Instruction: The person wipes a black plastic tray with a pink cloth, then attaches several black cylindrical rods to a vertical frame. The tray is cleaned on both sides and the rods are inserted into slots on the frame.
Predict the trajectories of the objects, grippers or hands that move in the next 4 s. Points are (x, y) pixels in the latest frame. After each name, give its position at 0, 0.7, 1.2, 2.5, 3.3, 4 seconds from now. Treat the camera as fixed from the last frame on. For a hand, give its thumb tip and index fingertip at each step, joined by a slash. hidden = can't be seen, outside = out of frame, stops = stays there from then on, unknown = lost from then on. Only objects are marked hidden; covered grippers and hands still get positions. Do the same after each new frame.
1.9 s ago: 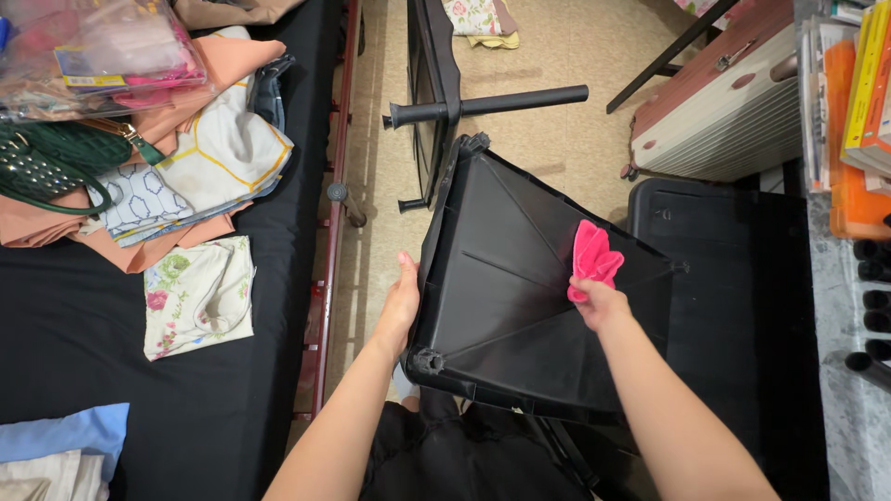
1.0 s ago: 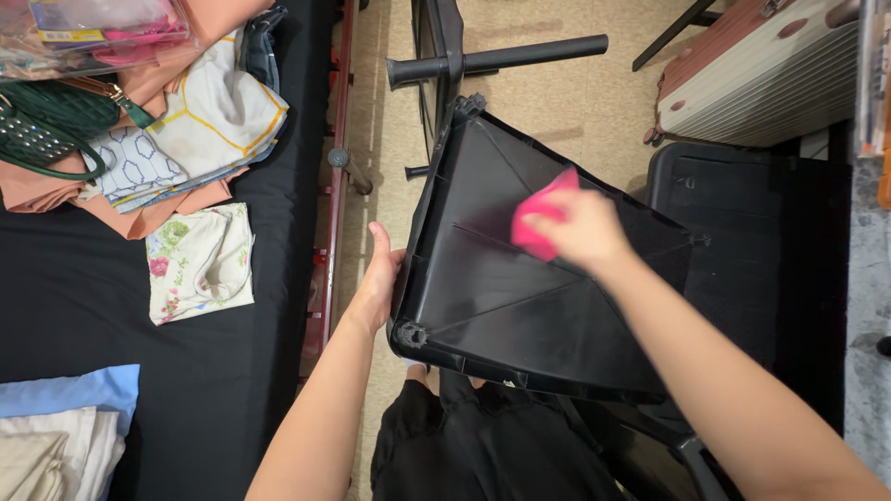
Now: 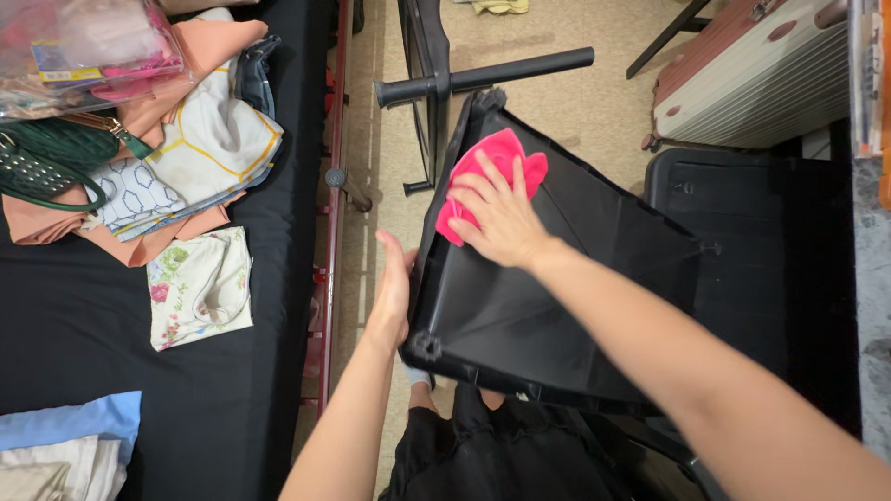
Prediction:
black plastic tray: (551, 267) (553, 273) (552, 273) (563, 312) (615, 276) (638, 304)
pink cloth: (487, 178) (580, 234) (628, 269) (566, 193) (743, 215) (738, 214)
left hand: (376, 236)/(416, 253) (447, 240)/(408, 250) (448, 217)/(411, 239) (444, 189)/(423, 221) (466, 192)/(444, 218) (488, 222)/(460, 233)
right hand: (453, 219)/(451, 189) (532, 237)/(561, 218) (604, 281)/(630, 260) (549, 239)/(565, 214) (697, 225)/(725, 194) (670, 196)/(665, 194)

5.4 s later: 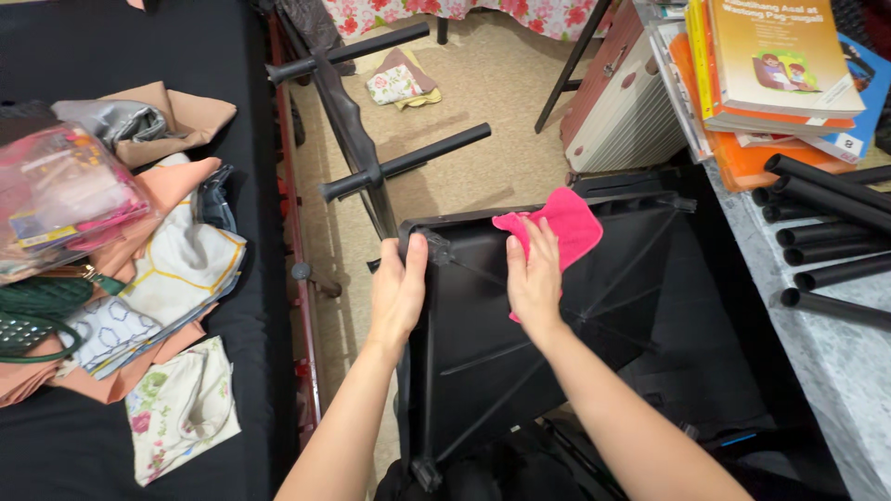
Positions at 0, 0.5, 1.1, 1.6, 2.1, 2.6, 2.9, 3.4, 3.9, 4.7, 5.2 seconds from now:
black plastic tray: (536, 323) (525, 326) (575, 299) (575, 309) (578, 300) (573, 298) (566, 295) (535, 271) (536, 294) (517, 317) (511, 304)
pink cloth: (557, 237) (496, 247) (476, 218) (598, 226) (610, 239) (595, 248) (584, 258) (704, 225) (588, 221) (621, 218) (582, 209)
left hand: (420, 237)/(411, 242) (392, 229)/(398, 241) (425, 236)/(428, 229) (389, 237)/(405, 263) (379, 262)/(393, 283) (454, 277)/(409, 262) (538, 311)/(507, 257) (510, 297)/(481, 247) (518, 290)/(466, 254) (502, 249)/(451, 277) (504, 236)/(456, 272)
right hand: (513, 240)/(521, 220) (467, 250)/(466, 227) (455, 240)/(448, 224) (566, 227)/(559, 217) (592, 221)/(598, 214) (568, 224)/(584, 230) (564, 235)/(577, 237) (700, 198)/(693, 201) (574, 236)/(577, 206) (597, 223)/(604, 213) (558, 220)/(563, 204)

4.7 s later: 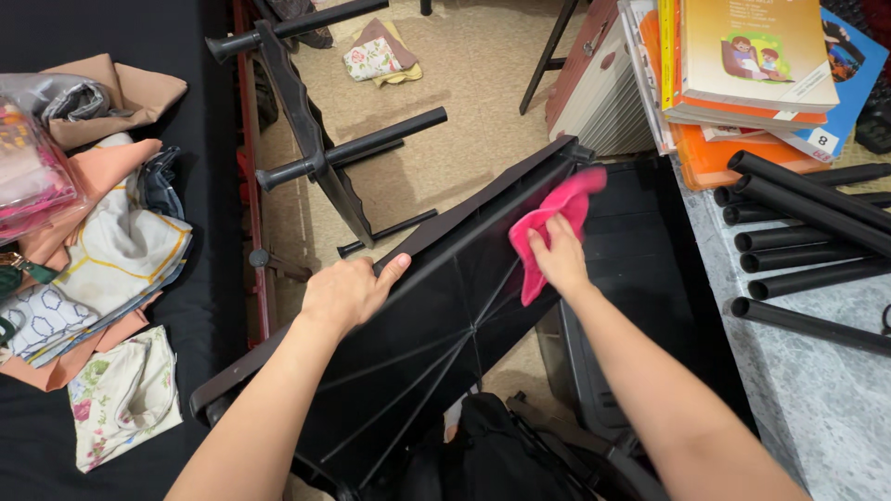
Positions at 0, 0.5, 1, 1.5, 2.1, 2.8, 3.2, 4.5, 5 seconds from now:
black plastic tray: (425, 327) (421, 313) (433, 304) (453, 308) (459, 313) (457, 313) (458, 309) (449, 292) (443, 293)
pink cloth: (554, 223) (508, 213) (539, 196) (568, 214) (573, 236) (524, 245) (512, 256) (531, 254) (531, 239)
left hand: (406, 257)/(364, 283) (412, 243)/(371, 277) (433, 226)/(388, 258) (464, 239)/(416, 263) (467, 238)/(419, 259) (469, 230)/(425, 253) (468, 224)/(422, 245) (444, 216)/(401, 245) (440, 219)/(397, 247)
right hand: (528, 227)/(539, 216) (482, 225)/(491, 208) (500, 187)/(507, 191) (521, 213)/(533, 204) (509, 225)/(540, 206) (466, 254)/(480, 226) (470, 278)/(497, 240) (499, 263)/(512, 252) (484, 254)/(504, 236)

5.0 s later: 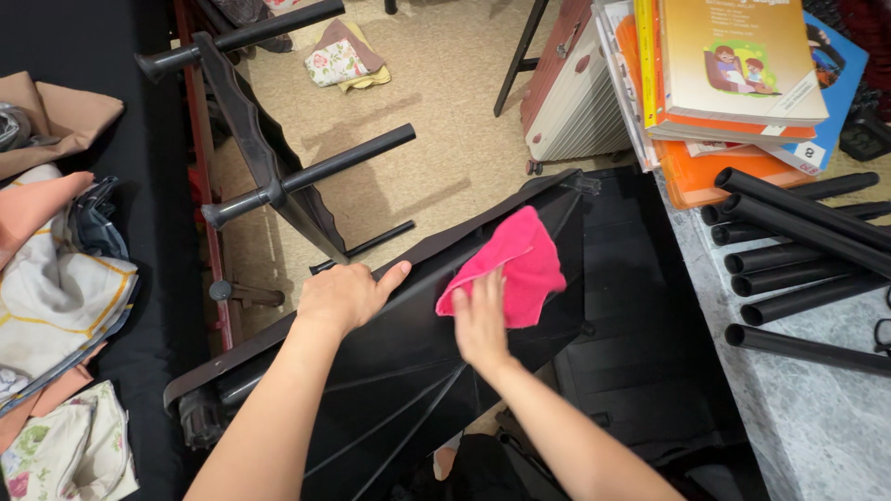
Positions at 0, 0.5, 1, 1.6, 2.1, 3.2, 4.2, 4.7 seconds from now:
black plastic tray: (415, 345) (426, 347) (425, 352) (426, 356) (413, 362) (405, 354) (426, 283) (439, 281)
pink cloth: (510, 270) (546, 240) (550, 252) (588, 234) (486, 313) (490, 312) (526, 235) (460, 272)
left hand: (406, 264)/(362, 293) (424, 269)/(378, 297) (430, 272)/(382, 297) (422, 285)/(372, 310) (416, 321)/(363, 301) (402, 293)/(347, 288) (347, 351)/(332, 342) (445, 252)/(426, 214)
right hand: (460, 290)/(481, 266) (485, 235)/(503, 231) (498, 237)/(505, 231) (570, 224)/(574, 212) (457, 345)/(463, 332) (484, 327)/(479, 312) (568, 133)/(559, 159) (445, 174)/(455, 206)

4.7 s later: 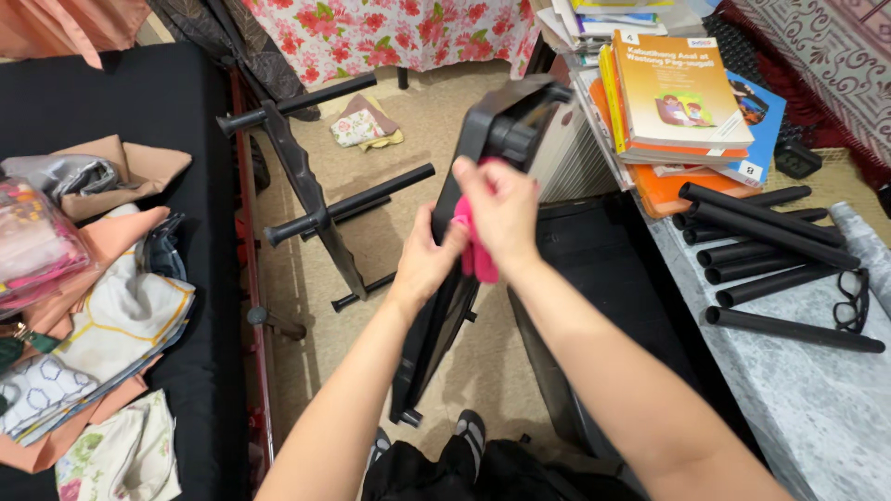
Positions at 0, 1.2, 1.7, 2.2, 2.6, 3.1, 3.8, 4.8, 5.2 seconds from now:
black plastic tray: (459, 250) (386, 250) (431, 185) (495, 209) (502, 216) (510, 236) (506, 242) (493, 268) (485, 285)
pink cloth: (476, 237) (453, 279) (469, 266) (509, 293) (509, 308) (498, 254) (534, 290) (548, 281) (442, 267)
left hand: (464, 226)/(446, 208) (393, 243)/(393, 242) (362, 223)/(373, 198) (423, 244)/(439, 208) (426, 197)/(417, 185) (422, 210)/(403, 199) (404, 226)/(397, 242) (401, 249)/(389, 245) (371, 250)/(368, 278)
right hand: (465, 163)/(471, 189) (434, 329)/(444, 266) (434, 310)/(450, 249) (481, 322)/(497, 275) (499, 316)/(488, 284) (474, 269)/(480, 243) (521, 294)/(522, 271) (560, 262)/(559, 246) (418, 282)/(430, 252)

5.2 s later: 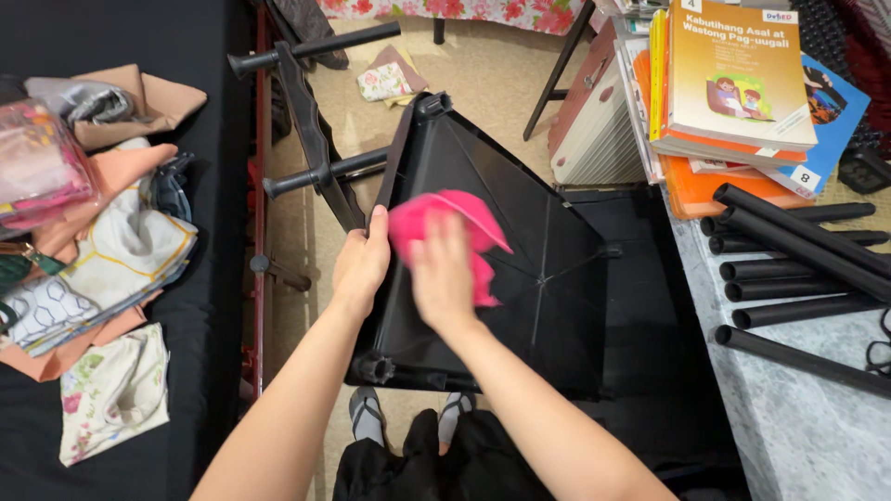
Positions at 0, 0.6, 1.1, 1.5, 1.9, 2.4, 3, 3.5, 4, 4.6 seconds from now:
black plastic tray: (490, 262) (480, 268) (476, 280) (470, 286) (475, 260) (461, 238) (469, 242) (508, 254) (500, 288) (466, 310)
pink cloth: (448, 237) (479, 253) (539, 309) (527, 280) (459, 179) (520, 242) (532, 239) (573, 191) (530, 207) (474, 231)
left hand: (375, 210)/(371, 238) (378, 225)/(373, 260) (391, 218)/(377, 230) (381, 170)/(389, 200) (385, 156)/(384, 187) (383, 150)/(385, 182) (384, 154)/(384, 182) (380, 184)/(383, 194) (346, 229)/(352, 239) (294, 204)/(305, 241)
right hand: (421, 249)/(438, 219) (456, 265)/(464, 247) (540, 292)/(546, 275) (534, 265)/(535, 249) (437, 172)/(446, 149) (495, 225)/(508, 212) (520, 219)/(537, 213) (565, 184)/(571, 166) (506, 168)/(520, 144) (426, 173)/(448, 188)

